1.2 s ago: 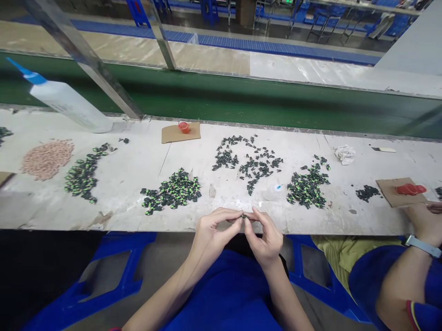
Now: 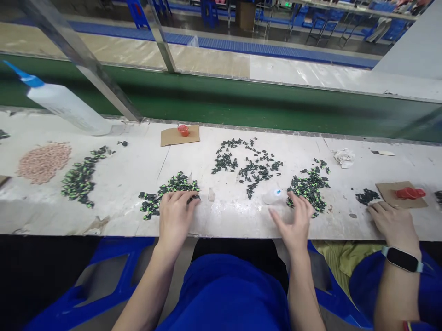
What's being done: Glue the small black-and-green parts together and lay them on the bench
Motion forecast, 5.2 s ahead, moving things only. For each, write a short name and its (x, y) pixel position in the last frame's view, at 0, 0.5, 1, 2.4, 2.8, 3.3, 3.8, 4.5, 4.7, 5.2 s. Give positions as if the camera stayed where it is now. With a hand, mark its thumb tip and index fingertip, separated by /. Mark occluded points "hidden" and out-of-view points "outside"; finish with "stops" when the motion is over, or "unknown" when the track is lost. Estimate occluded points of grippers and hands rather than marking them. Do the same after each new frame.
small glue bottle with blue tip: (274, 197) (266, 202) (253, 208) (251, 206) (252, 207) (259, 206) (270, 196) (266, 202) stops
small black-and-green part: (196, 197) (215, 203) (226, 211) (227, 209) (228, 210) (227, 209) (228, 211) stops
left hand: (198, 196)/(198, 194) (214, 201)/(216, 206) (223, 211)/(223, 210) (224, 211)/(225, 209) (225, 211)/(225, 209) (224, 212)/(225, 210) (211, 173)/(213, 174) (226, 199)/(230, 196) (228, 207)/(232, 201) (225, 212)/(230, 211)
right hand: (272, 208)/(289, 192) (259, 207)/(266, 201) (251, 203)/(251, 211) (248, 201)/(247, 207) (249, 201)/(248, 208) (257, 200)/(255, 204) (262, 201)/(279, 193) (234, 210)/(232, 203) (235, 209)/(230, 206) (234, 212)/(229, 210)

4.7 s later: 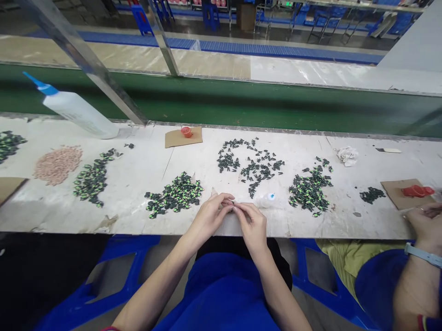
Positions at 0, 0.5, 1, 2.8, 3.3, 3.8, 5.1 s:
small black-and-green part: (230, 210) (231, 211) (236, 212) hidden hidden (274, 229) (270, 222)
left hand: (230, 206)/(234, 201) (227, 211)/(232, 210) (235, 216)/(236, 213) unknown
right hand: (236, 208)/(231, 205) (236, 211)/(231, 209) (240, 215)/(235, 212) (286, 207)/(287, 204) (294, 205)/(298, 205) (280, 235)/(281, 229) (269, 222)/(272, 216)

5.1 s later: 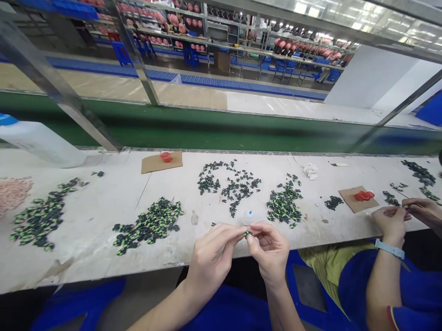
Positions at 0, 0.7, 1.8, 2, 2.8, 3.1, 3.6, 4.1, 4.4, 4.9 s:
small glue bottle with blue tip: (247, 216) (247, 216) (242, 223) (237, 223) (233, 223) (233, 223) (233, 222) (233, 223) (232, 222) (250, 215)
left hand: (241, 235)/(252, 231) (171, 210)/(176, 210) (212, 232)/(214, 223) (210, 230)/(211, 217) stops
right hand: (247, 235)/(249, 228) (266, 216)/(274, 203) (240, 219)/(240, 227) (235, 218)/(235, 227) (233, 218)/(234, 229) (233, 218)/(233, 228) (232, 218)/(234, 228) (234, 218)/(235, 227) (232, 219)/(234, 228) (246, 216)/(247, 217)

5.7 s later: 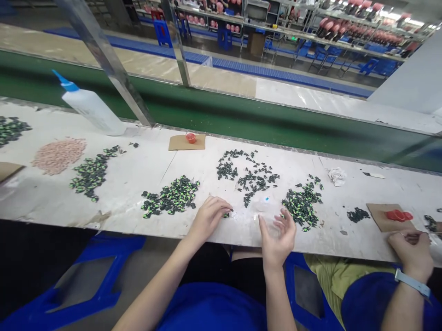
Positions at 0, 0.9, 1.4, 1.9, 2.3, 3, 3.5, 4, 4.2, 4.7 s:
small glue bottle with blue tip: (263, 204) (263, 204) (263, 204) (263, 204) (263, 204) (263, 204) (269, 214) (263, 215) (259, 215) (252, 211)
small black-and-green part: (227, 215) (227, 216) (230, 221) (235, 223) (241, 229) hidden hidden hidden hidden hidden
small black-and-green part: hidden hidden hidden hidden hidden (200, 206) (220, 216) (229, 215) stops
tiny black piece: hidden (233, 216) (232, 221) (235, 223) (241, 229) hidden hidden hidden hidden hidden
left hand: (228, 209)/(232, 212) (223, 215)/(229, 214) (226, 221)/(231, 221) (234, 226)/(235, 223) (242, 232)/(242, 230) (190, 205)/(199, 207) (217, 214)/(220, 215) (227, 219)/(232, 208) stops
right hand: (259, 219)/(278, 212) (236, 216)/(232, 214) (233, 221)/(230, 221) (240, 228)/(234, 228) (245, 234)/(243, 233) (259, 210)/(269, 198) (268, 213)/(266, 205) (259, 215)/(261, 213) (260, 210)/(259, 220) (251, 207)/(250, 216)

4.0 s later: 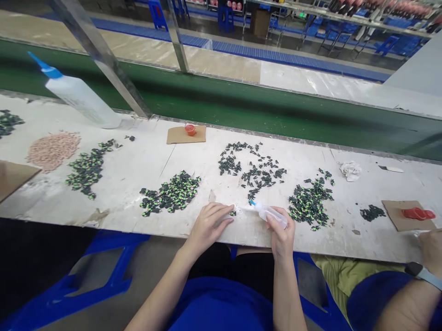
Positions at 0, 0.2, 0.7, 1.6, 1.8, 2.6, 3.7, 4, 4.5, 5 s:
small glue bottle with blue tip: (271, 215) (266, 215) (258, 210) (257, 210) (256, 210) (258, 211) (273, 204) stops
small black-and-green part: (233, 213) (234, 214) (235, 213) (235, 213) (234, 212) (233, 213) (234, 214) (234, 214) (236, 215) (241, 219)
left hand: (231, 217)/(236, 206) (231, 216)/(235, 207) (231, 214)/(234, 206) (231, 214)/(233, 211) (231, 213)/(233, 211) (231, 213)/(233, 211) (251, 221)/(255, 222) (228, 219)/(231, 212) (231, 214)/(237, 214) (237, 220)/(241, 219)
right hand: (266, 214)/(268, 212) (267, 209)/(266, 218) (257, 206)/(256, 214) (256, 205)/(256, 215) (256, 205)/(255, 214) (257, 205)/(256, 214) (251, 225)/(254, 220) (246, 221)/(244, 218) (242, 218)/(238, 216) (243, 223)/(240, 222)

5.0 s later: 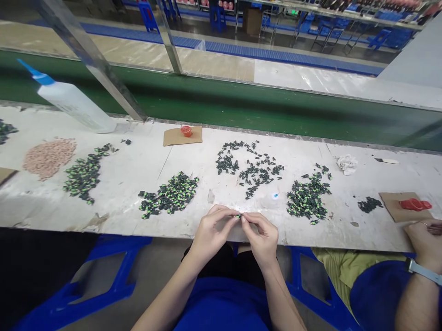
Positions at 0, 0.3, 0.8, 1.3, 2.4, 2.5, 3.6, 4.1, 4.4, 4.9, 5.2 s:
small glue bottle with blue tip: (271, 200) (271, 200) (271, 200) (271, 200) (259, 212) (259, 212) (258, 211) (257, 212) (263, 211) (271, 201) (271, 203)
small black-and-green part: (240, 216) (243, 220) (250, 224) hidden hidden hidden hidden hidden hidden hidden hidden
left hand: (236, 217)/(240, 216) (241, 223)/(242, 220) (249, 227)/(252, 223) (194, 189)/(191, 190) (231, 215)/(233, 206) (231, 215)/(233, 206) (231, 214)/(233, 209) (231, 214)/(232, 209) (231, 215)/(233, 209) (245, 198)/(245, 199) (244, 201)/(249, 204)
right hand: (243, 220)/(239, 219) (245, 223)/(244, 219) (253, 229)/(250, 225) (290, 206)/(297, 198) (259, 208)/(259, 216) (258, 207)/(258, 215) (257, 206)/(257, 213) (256, 206)/(256, 215) (264, 207)/(263, 212) (262, 203)/(280, 204) (264, 220)/(277, 215)

